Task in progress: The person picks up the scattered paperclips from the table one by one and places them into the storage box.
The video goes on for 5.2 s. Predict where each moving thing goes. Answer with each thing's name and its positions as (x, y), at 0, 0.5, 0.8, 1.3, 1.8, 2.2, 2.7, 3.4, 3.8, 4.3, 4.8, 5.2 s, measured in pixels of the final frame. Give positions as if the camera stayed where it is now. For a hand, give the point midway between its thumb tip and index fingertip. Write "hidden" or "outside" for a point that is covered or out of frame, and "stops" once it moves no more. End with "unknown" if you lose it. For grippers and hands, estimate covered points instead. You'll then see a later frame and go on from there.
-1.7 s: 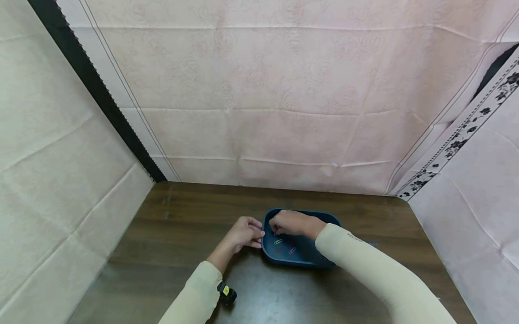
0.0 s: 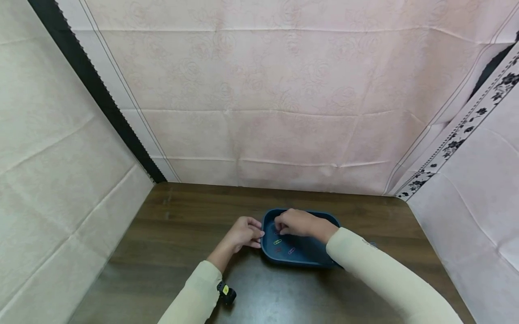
right hand: (277, 234) (279, 231) (283, 229) (300, 224) (318, 221) (336, 219) (357, 220) (369, 237) (369, 243) stops

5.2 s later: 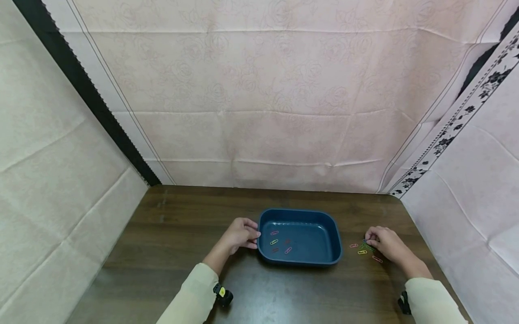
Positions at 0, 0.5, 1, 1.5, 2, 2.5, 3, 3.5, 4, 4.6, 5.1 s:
blue paperclip: (367, 241) (365, 240) (358, 231) (349, 227) (336, 221) (319, 219) (303, 222) (294, 224) (290, 230) (285, 233) (284, 235)
right hand: (365, 242) (365, 240) (357, 231) (348, 226) (335, 221) (319, 219) (302, 222) (293, 224) (290, 230) (283, 233) (281, 234)

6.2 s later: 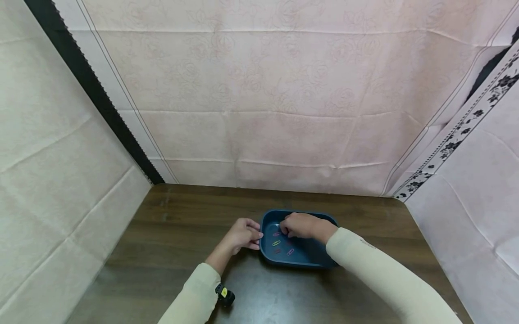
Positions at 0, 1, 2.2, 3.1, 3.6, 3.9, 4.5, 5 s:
right hand: (283, 237) (296, 231) (341, 223) (374, 240) (378, 256) (378, 260) stops

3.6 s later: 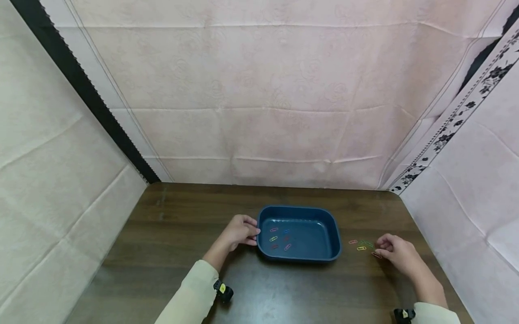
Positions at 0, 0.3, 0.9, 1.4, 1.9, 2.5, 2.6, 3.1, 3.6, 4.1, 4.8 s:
pink paperclip: (376, 255) (375, 255) (375, 253) (375, 252) (370, 242) (358, 235) (355, 233) (342, 228) (328, 227) (316, 230) (302, 239)
right hand: (374, 248) (374, 253) (376, 254) (376, 254) (371, 244) (358, 236) (356, 235) (343, 228) (329, 228) (316, 230) (302, 239)

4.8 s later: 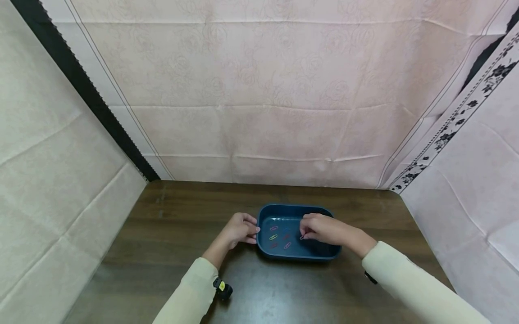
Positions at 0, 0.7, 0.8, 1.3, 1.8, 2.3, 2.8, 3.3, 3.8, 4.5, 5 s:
right hand: (302, 238) (297, 243) (296, 244) (295, 246) (294, 248) (297, 244) (301, 238) (315, 229) (332, 223) (357, 224) (369, 230)

